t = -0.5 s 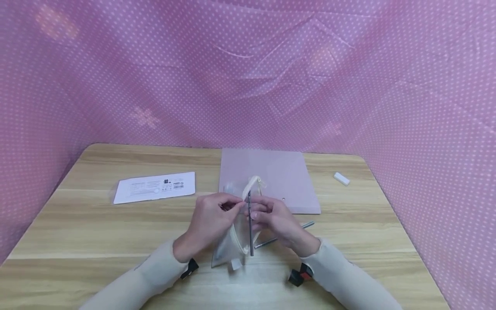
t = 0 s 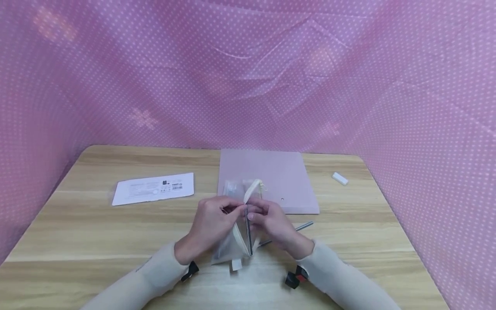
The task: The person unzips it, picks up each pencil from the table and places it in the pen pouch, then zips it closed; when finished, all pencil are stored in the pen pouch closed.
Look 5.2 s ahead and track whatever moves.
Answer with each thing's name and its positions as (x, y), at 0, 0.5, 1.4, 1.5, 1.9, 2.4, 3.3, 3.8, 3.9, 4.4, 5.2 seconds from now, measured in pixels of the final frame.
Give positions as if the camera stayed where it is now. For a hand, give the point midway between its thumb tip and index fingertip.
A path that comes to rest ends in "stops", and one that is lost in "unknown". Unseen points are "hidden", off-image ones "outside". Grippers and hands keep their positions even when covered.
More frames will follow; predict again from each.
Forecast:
blue-green striped pencil: (295, 231) (295, 231) (295, 231) (295, 231) (295, 231) (295, 231) (287, 232) (277, 227) (276, 226) (262, 223) (246, 228)
left hand: (242, 206) (243, 207) (234, 197) (234, 197) (234, 197) (233, 197) (234, 197) (234, 198) (235, 199) (244, 208) (248, 211)
right hand: (243, 208) (238, 211) (260, 195) (265, 194) (281, 195) (278, 232) (282, 234) (268, 219) (266, 217) (253, 211) (242, 213)

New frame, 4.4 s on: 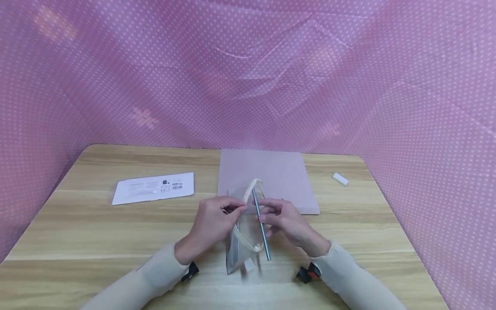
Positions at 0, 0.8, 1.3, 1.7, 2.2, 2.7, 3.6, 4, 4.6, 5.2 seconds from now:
translucent mesh zipper pen pouch: (244, 227) (240, 234) (240, 226) (238, 224) (240, 224) (243, 228) (247, 246) (248, 247) (246, 241) (241, 231)
blue-green striped pencil: (261, 225) (245, 229) hidden hidden hidden hidden hidden hidden hidden hidden
left hand: (244, 208) (247, 211) (239, 203) (234, 199) (235, 201) (243, 208) (247, 192) (246, 193) (237, 186) (225, 178)
right hand: (253, 211) (241, 213) (252, 202) (256, 198) (274, 179) (265, 189) (252, 188) (251, 189) (248, 196) (251, 208)

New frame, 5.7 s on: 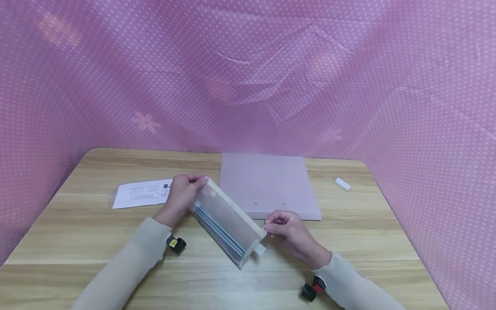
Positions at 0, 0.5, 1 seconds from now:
translucent mesh zipper pen pouch: (226, 223) (229, 223) (237, 215)
right hand: (262, 225) (268, 221) (276, 211)

